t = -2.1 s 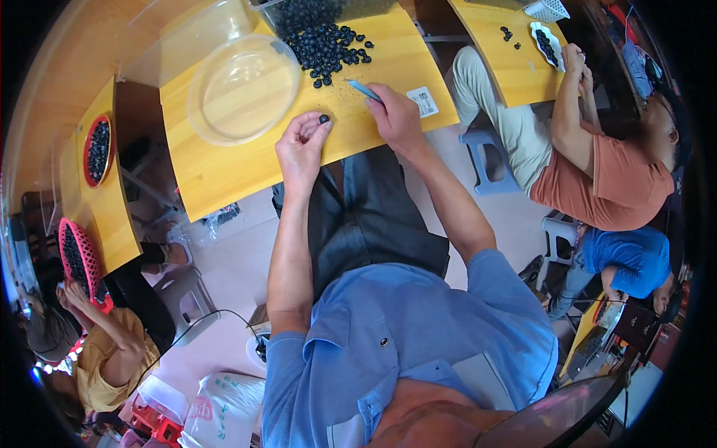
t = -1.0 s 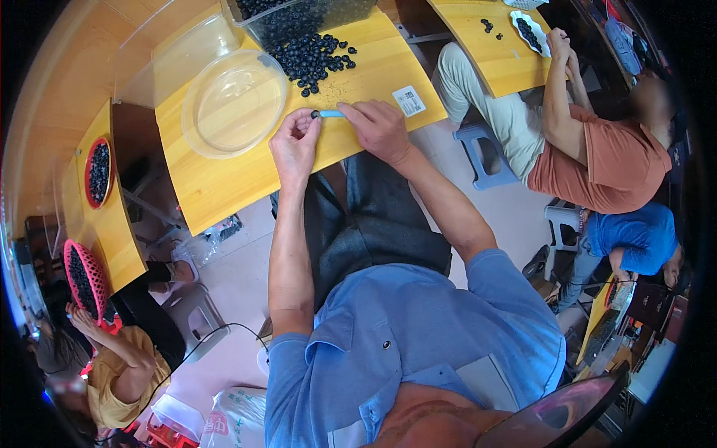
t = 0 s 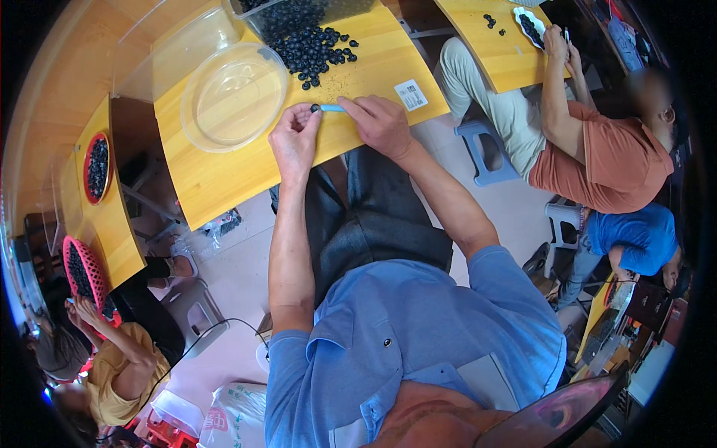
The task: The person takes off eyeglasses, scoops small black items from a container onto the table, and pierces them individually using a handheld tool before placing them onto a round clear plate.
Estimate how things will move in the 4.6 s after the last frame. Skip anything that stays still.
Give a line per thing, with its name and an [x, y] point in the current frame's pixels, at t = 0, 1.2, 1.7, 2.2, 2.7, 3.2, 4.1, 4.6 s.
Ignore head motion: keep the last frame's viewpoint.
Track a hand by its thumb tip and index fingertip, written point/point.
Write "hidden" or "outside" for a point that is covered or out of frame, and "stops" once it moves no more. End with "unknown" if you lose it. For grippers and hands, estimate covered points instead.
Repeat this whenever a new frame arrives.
light blue utility knife: [334, 108] [344, 98] [339, 111] [379, 77] [379, 79] [386, 79] [372, 87] [378, 81]
small black bead: [315, 108] [322, 113] [323, 125] [251, 96] stops
left hand: [317, 111]/[310, 108] [323, 118]/[316, 111] [324, 130]/[319, 121] [253, 102]/[246, 91] [397, 381]/[428, 337] outside/[556, 411] [404, 436]/[496, 399] [325, 108]/[322, 99]
right hand: [356, 116]/[343, 101] [336, 109]/[335, 100] [333, 121]/[337, 118] [373, 82]/[383, 83] [375, 85]/[387, 87] stops

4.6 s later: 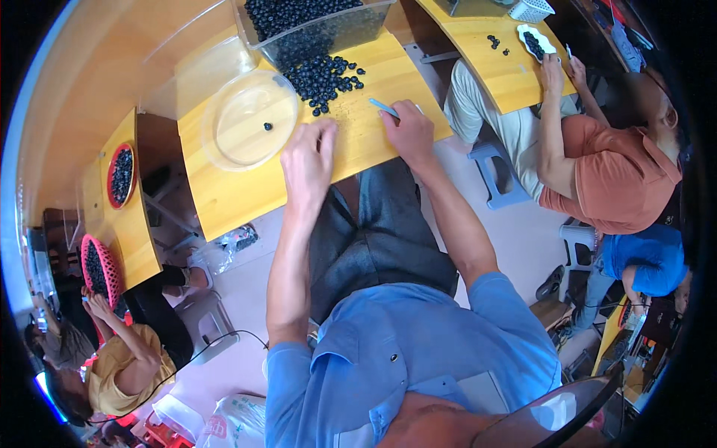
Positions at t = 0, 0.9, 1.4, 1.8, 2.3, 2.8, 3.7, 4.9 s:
light blue utility knife: [384, 108] [384, 109] [373, 108] [355, 120] [349, 128] [354, 120] stops
small black bead: [316, 112] [326, 122] [327, 124] [329, 125] [333, 126] [334, 128] [335, 126] [321, 127]
left hand: [331, 134]/[328, 125] [327, 126]/[323, 119] [334, 127]/[331, 117] [336, 128]/[329, 115] [339, 131]/[328, 113] [337, 131]/[319, 114] [339, 131]/[323, 115] [337, 129]/[330, 119]
right hand: [382, 113]/[392, 114] [383, 114]/[392, 116] [379, 115]/[381, 108] [371, 126]/[364, 114] [369, 134]/[359, 122] [372, 129]/[363, 115] stops

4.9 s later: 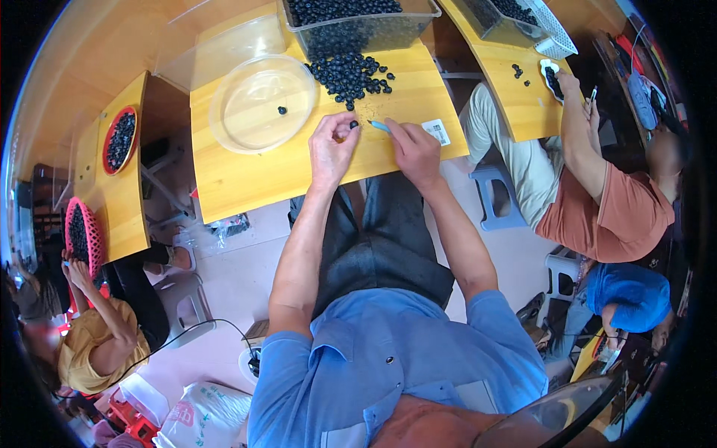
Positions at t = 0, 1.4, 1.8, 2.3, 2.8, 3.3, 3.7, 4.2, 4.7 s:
small black bead: [353, 124] [369, 125] [361, 121] [295, 81] stops
small black bead: [350, 106] [350, 106] [350, 106] [350, 106] [345, 112] [350, 123] [355, 125] stops
left hand: [358, 129]/[353, 117] [359, 132]/[346, 112] [340, 124]/[338, 116] [337, 110]/[342, 99] [344, 116]/[346, 106] [353, 128]/[348, 121] [357, 129]/[348, 117] stops

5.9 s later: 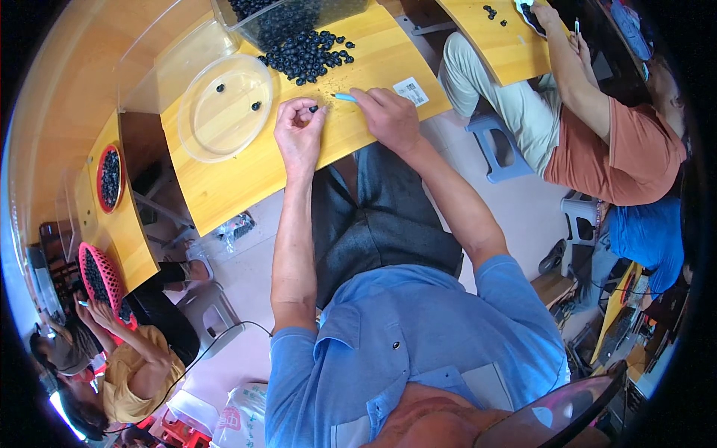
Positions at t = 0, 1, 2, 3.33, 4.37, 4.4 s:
small black bead: [314, 109] [321, 105] [314, 104] [217, 96] stops
small black bead: hidden hidden hidden [306, 89] [324, 105] [324, 104]
left hand: [323, 108]/[313, 100] [325, 107]/[312, 95] [315, 109]/[309, 101] [306, 94]/[301, 90] [326, 109]/[318, 96] [327, 109]/[318, 96]

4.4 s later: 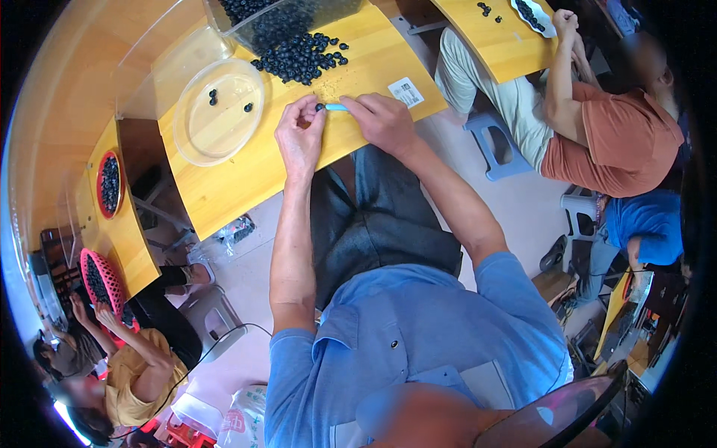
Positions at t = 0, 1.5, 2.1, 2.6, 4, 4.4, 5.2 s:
small black bead: [319, 106] hidden [229, 76] stops
small black bead: hidden hidden [287, 77] [304, 103] [316, 108] stops
left hand: [322, 111]/[312, 98] [241, 94]/[242, 78] [288, 86]/[285, 75] [306, 107]/[300, 101] [319, 112]/[302, 97] stops

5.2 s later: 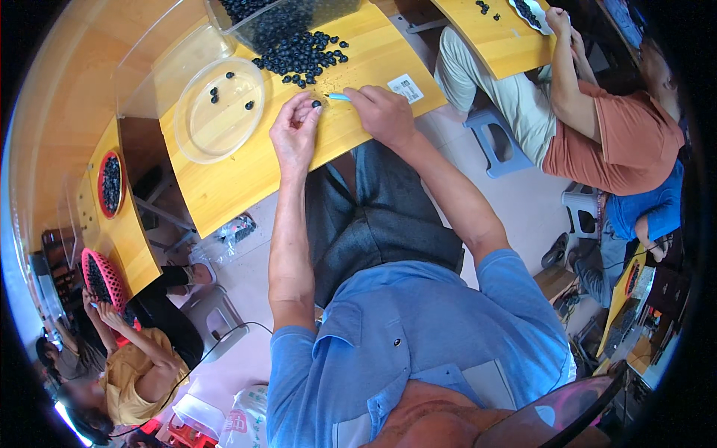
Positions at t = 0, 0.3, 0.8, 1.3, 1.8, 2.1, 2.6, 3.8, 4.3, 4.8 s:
small black bead: [316, 104] [308, 103] [240, 73] stops
small black bead: hidden hidden hidden hidden [308, 100] [318, 104] [320, 105] hidden [219, 83] [219, 83]
left hand: [318, 109]/[306, 95] [307, 109]/[302, 100] [274, 84]/[278, 75] [288, 89]/[289, 85] [313, 104]/[308, 97] [323, 107]/[312, 97] [325, 107]/[311, 92] [257, 104]/[252, 100] [304, 89]/[300, 81] [306, 95]/[303, 91]

